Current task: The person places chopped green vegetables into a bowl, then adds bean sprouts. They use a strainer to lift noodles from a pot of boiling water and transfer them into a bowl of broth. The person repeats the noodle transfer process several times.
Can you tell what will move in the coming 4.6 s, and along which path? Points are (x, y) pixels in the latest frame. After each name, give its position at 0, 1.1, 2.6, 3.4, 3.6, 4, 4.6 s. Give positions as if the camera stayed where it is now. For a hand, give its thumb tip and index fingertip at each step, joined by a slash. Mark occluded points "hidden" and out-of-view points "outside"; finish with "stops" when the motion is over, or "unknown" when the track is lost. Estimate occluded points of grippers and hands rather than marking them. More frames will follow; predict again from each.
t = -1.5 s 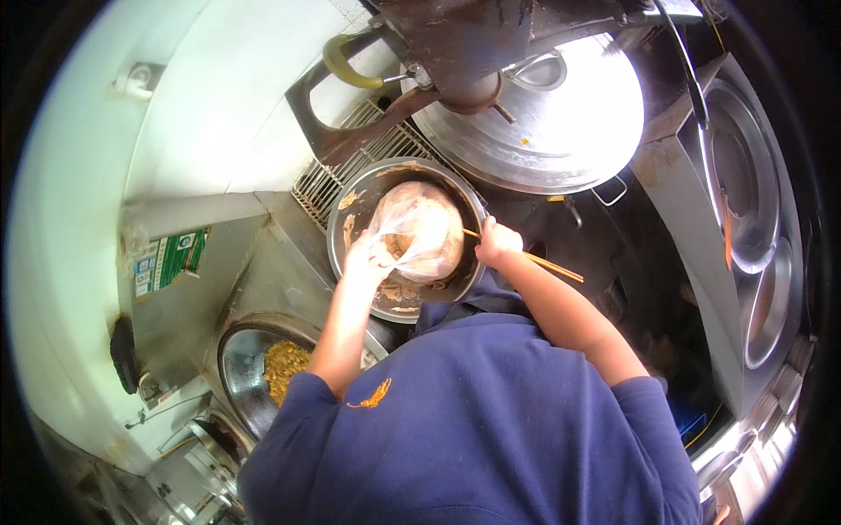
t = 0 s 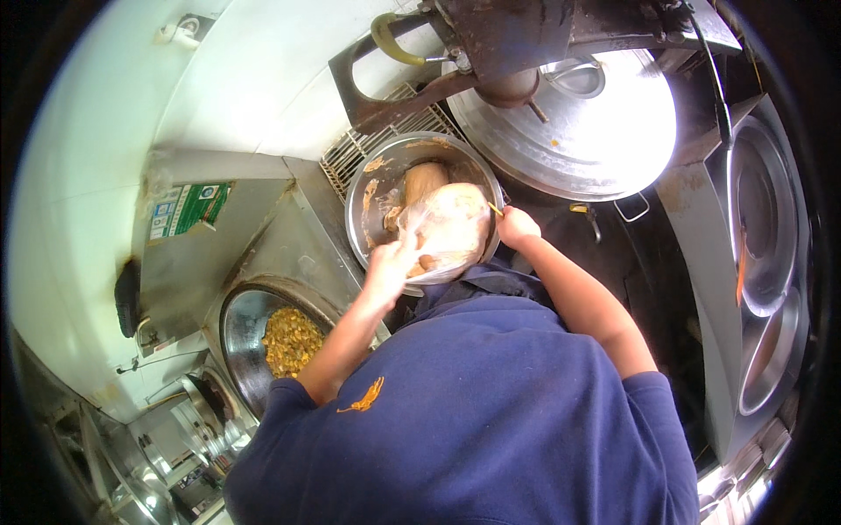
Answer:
clear plastic bag of dough: (444, 231) (407, 217) (408, 220) (420, 201) stops
pair of wooden chopsticks: (499, 213) (680, 368) (698, 387) (619, 326) (626, 317) (632, 312) (623, 323)
left hand: (415, 241)/(425, 258) (337, 199)/(337, 222) (341, 194)/(342, 216) (332, 162)/(327, 156) (337, 90)/(302, 86) (417, 43)/(329, 44) (380, 48)/(325, 45)

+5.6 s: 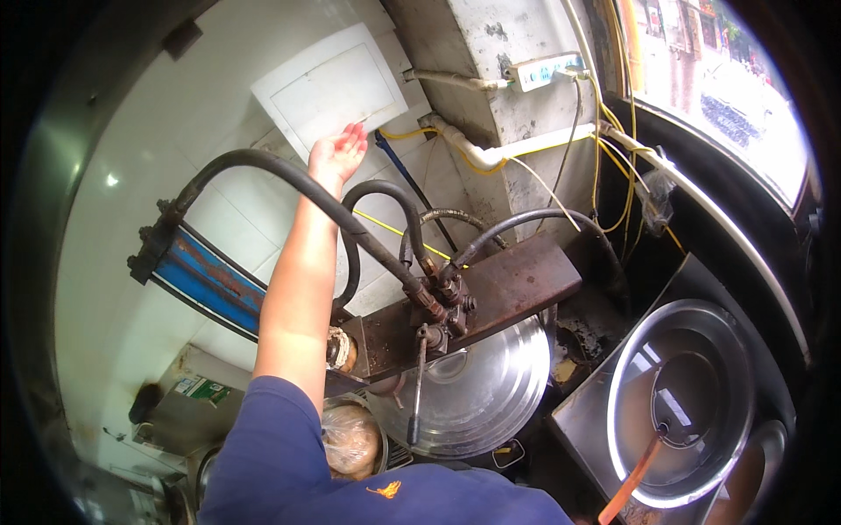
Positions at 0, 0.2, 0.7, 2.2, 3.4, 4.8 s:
large round steel pot lid: (460, 381) (460, 381) (460, 381) (467, 370) (392, 450) (458, 347)
left hand: (346, 134)/(353, 125) (345, 141)/(346, 130) (351, 135)/(352, 130) (456, 339)/(455, 342) (379, 434)/(375, 442) (452, 333)/(447, 333)
right hand: (595, 481)/(598, 480) (617, 462)/(618, 461) (625, 457)/(623, 458) outside outside outside

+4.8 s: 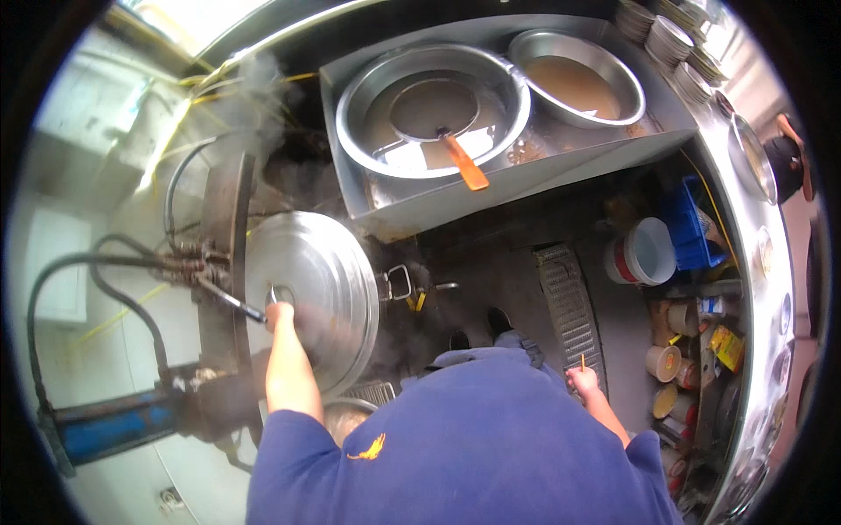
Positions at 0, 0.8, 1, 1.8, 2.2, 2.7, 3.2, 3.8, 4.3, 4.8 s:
pair of wooden chopsticks: (582, 367) (591, 340) (586, 337) (575, 338) stops
large round steel pot lid: (297, 304) (301, 294) (303, 289) (309, 288) (312, 292) (310, 292) (308, 289) (316, 262) (318, 267) (322, 256)
left hand: (281, 304)/(281, 310) (277, 297)/(279, 303) (276, 295)/(277, 303) (267, 293)/(272, 301) (267, 293)/(275, 302) (266, 295)/(272, 304) (264, 290)/(267, 299) (262, 290)/(259, 297) (264, 289)/(259, 292) (262, 274)/(256, 274)
right hand: (570, 372)/(569, 375) (577, 347)/(576, 354) (573, 345)/(573, 353) (582, 360)/(588, 366) (581, 355)/(586, 361) (566, 339)/(571, 345) (566, 344)/(571, 350) (559, 348)/(563, 354) (559, 352)/(562, 358) (562, 347)/(567, 353)

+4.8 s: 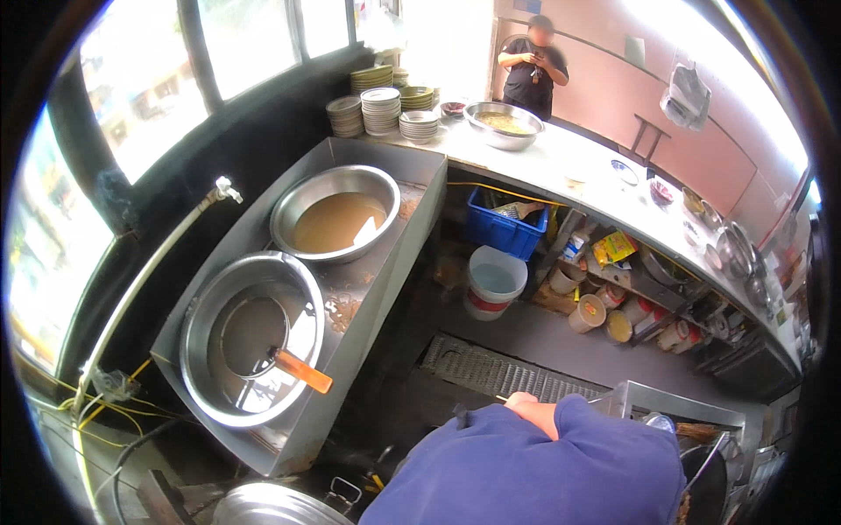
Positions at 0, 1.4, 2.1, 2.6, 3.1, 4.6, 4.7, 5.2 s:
pair of wooden chopsticks: (503, 399) (508, 396) (507, 393) (506, 393) (505, 392) (505, 393) (506, 393) (484, 388)
large round steel pot lid: (276, 509) hidden hidden hidden hidden (280, 523) (281, 524) outside
right hand: (504, 409)/(512, 407) (510, 410)/(515, 407) (511, 407)/(515, 404) (509, 406)/(514, 404) (509, 404)/(514, 402) (509, 404)/(514, 402) (509, 404)/(514, 402) (489, 396)/(492, 395)

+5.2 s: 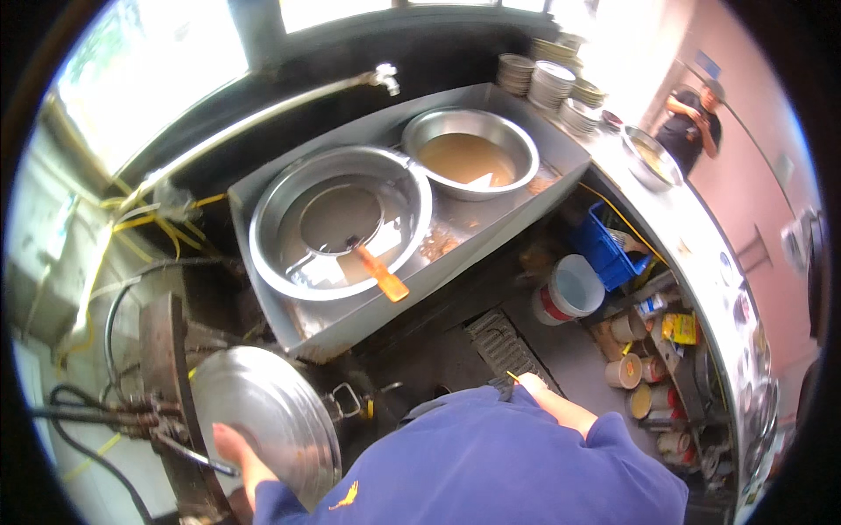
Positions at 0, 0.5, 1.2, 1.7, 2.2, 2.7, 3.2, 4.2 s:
pair of wooden chopsticks: (515, 378) (497, 374) (445, 345) (452, 297) (443, 270) (491, 248) (480, 221) (480, 222)
wire strainer with wooden handle: (347, 231) (347, 231) (347, 231) (348, 231) (338, 222) (309, 248) (282, 234) (304, 249)
left hand: (215, 424)/(224, 432) (218, 438)/(229, 440) (365, 392)/(363, 387) (386, 294)/(393, 297) (366, 251)/(381, 254) (348, 329)/(336, 323) (331, 300)/(318, 295) (317, 328)/(310, 323)
right hand: (515, 387)/(517, 389) (491, 386)/(500, 386) (432, 355)/(441, 344) (405, 298)/(402, 281) (402, 284)/(391, 267) (450, 250)/(451, 243) (450, 241)/(453, 237) (452, 242)/(454, 238)

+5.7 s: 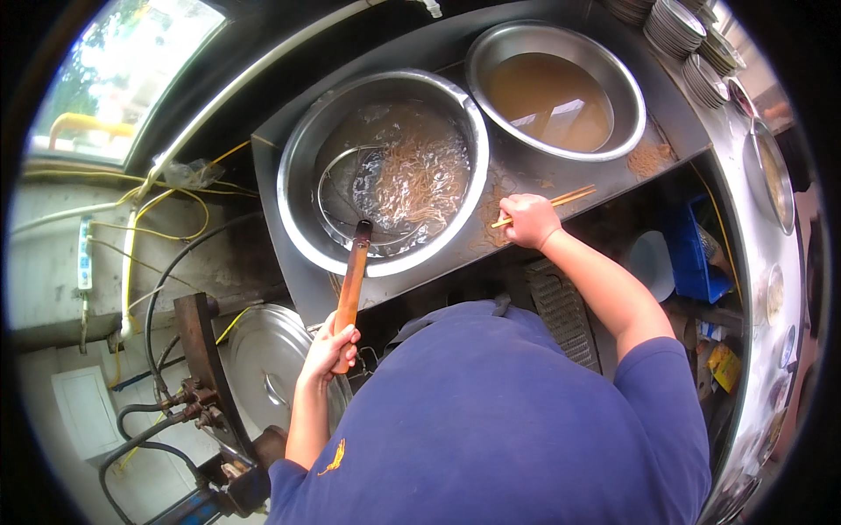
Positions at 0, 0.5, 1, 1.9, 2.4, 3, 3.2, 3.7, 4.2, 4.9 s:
wire strainer with wooden handle: (368, 210) (398, 199) (374, 203) (363, 182) (379, 177) (384, 167) (367, 176) (386, 177) (399, 175) (394, 199)
bunch of brown noodles: (418, 179) (410, 183) (395, 181) (381, 172) (391, 161) (388, 153) (376, 162) (396, 158) (397, 160) (398, 182)
left hand: (355, 325)/(353, 311) (359, 328)/(365, 312) (352, 335)/(355, 319) (370, 282)/(370, 275) (364, 294)/(369, 279) (372, 278)/(378, 267) (378, 278)/(377, 272) (367, 294)/(372, 279) (374, 288)/(381, 274) (366, 326)/(373, 309)

